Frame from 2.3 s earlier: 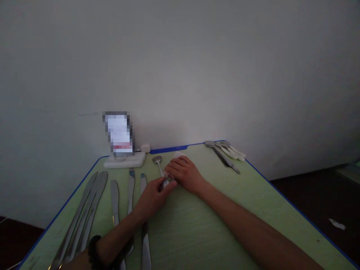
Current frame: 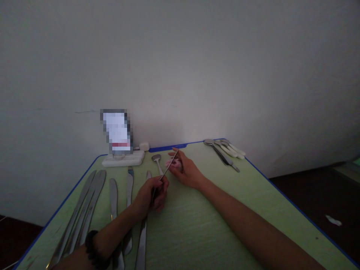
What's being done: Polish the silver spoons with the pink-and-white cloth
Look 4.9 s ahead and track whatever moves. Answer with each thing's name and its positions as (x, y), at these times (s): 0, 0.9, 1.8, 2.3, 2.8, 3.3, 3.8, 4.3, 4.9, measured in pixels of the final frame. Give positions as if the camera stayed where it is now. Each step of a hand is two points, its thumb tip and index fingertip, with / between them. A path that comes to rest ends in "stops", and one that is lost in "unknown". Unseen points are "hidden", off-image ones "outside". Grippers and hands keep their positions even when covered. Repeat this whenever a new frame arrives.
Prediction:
pink-and-white cloth: (176, 164) (187, 156) (187, 160) (187, 160) (187, 160) (187, 160) (187, 158) (179, 154) (178, 153)
silver spoon: (166, 171) (187, 139) (202, 147) (208, 154) stops
left hand: (163, 180)/(164, 189) (165, 173)/(166, 188) (170, 177)/(170, 194) (169, 175)/(170, 194) (170, 175)/(170, 195) (170, 176)/(170, 195) (169, 178)/(163, 194) (166, 182)/(166, 170) (165, 182)/(166, 176)
right hand: (170, 168)/(172, 149) (189, 144)/(187, 148) (206, 152)/(200, 150) (211, 154)/(210, 152) (211, 152)/(211, 151) (212, 152)/(214, 150) (168, 168)/(168, 163) (178, 166)/(175, 154) (187, 149)/(184, 150)

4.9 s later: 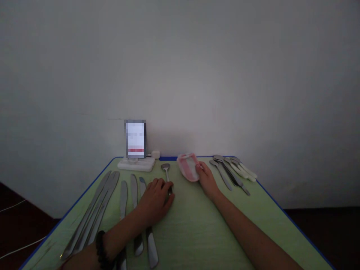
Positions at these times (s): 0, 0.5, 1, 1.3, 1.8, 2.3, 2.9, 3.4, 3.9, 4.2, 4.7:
pink-and-white cloth: (188, 167) (189, 167) (195, 165) (193, 166) (197, 164) (188, 165) (185, 171) (186, 173) (180, 176) (181, 174) (183, 172)
silver spoon with a round bowl: (167, 175) (170, 179) (171, 179) (173, 180) (175, 174) (182, 182) (175, 181) (179, 186) stops
left hand: (172, 193)/(173, 188) (168, 196)/(172, 188) (166, 194)/(172, 188) (169, 193)/(174, 189) (169, 184)/(173, 186) (170, 185)/(174, 188) (173, 188)/(176, 189) (179, 203)/(182, 207) (176, 196)/(179, 202) (176, 200)/(180, 206) (178, 202)/(181, 208)
right hand: (197, 163)/(193, 164) (195, 169)/(199, 160) (195, 165)/(196, 160) (195, 162)/(195, 160) (197, 163)/(200, 155) (204, 157)/(191, 158) (189, 169)/(185, 162) (186, 171)/(184, 170) (184, 166)/(181, 179) (186, 166)/(179, 173) (185, 167)/(180, 168)

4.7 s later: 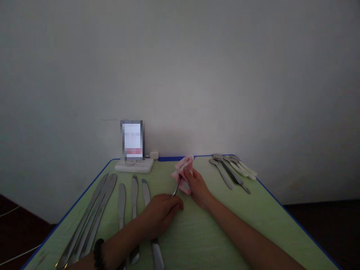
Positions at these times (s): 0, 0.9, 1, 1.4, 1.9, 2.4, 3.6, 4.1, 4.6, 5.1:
left hand: (179, 204)/(182, 210) (178, 204)/(182, 209) (178, 204)/(182, 209) (178, 204)/(182, 209) (179, 205)/(182, 210) (178, 204)/(182, 209) (180, 203)/(183, 202) (180, 204)/(183, 205) (180, 207)/(184, 204) (179, 208)/(184, 209)
right hand: (185, 167)/(180, 168) (185, 171)/(184, 169) (187, 168)/(186, 167) (180, 174)/(177, 172) (188, 164)/(184, 170) (190, 166)/(186, 166) (192, 166)/(187, 171) (187, 175)/(185, 168) (187, 165)/(185, 171) (182, 176)/(180, 172)

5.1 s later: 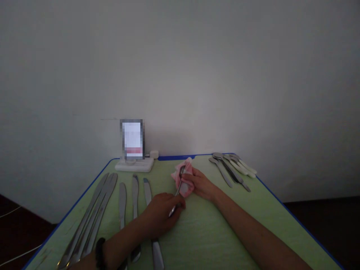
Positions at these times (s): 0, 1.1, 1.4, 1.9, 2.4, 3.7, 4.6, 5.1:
pink-and-white cloth: (183, 177) (179, 173) (180, 170) (182, 173) (179, 173) (179, 179) stops
silver spoon with a round bowl: (179, 188) (178, 187) (179, 184) (175, 180) (175, 183) (177, 187) stops
left hand: (179, 207)/(183, 208) (179, 208)/(183, 204) (179, 208)/(184, 203) (176, 205)/(181, 200) (174, 210)/(180, 210) stops
right hand: (182, 175)/(180, 171) (177, 182)/(176, 171) (188, 163)/(182, 162) (189, 162)/(183, 162) (185, 166)/(181, 162) (179, 172)/(179, 168) stops

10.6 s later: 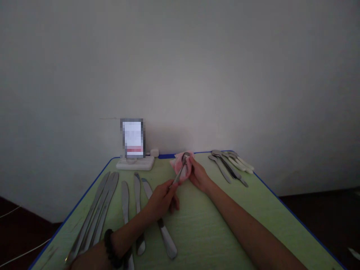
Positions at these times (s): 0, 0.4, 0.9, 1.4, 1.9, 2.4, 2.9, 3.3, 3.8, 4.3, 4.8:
left hand: (179, 182)/(182, 187) (182, 187)/(183, 194) (179, 183)/(178, 198) (179, 183)/(176, 196) (180, 185)/(177, 198) (173, 176)/(174, 187) (176, 177)/(177, 187) (176, 179)/(177, 188) stops
right hand: (188, 155)/(182, 157) (189, 155)/(184, 156) (195, 153)/(183, 155) (188, 158)/(187, 160) (190, 156)/(188, 157) (184, 160)/(182, 159) (183, 162)/(182, 160) stops

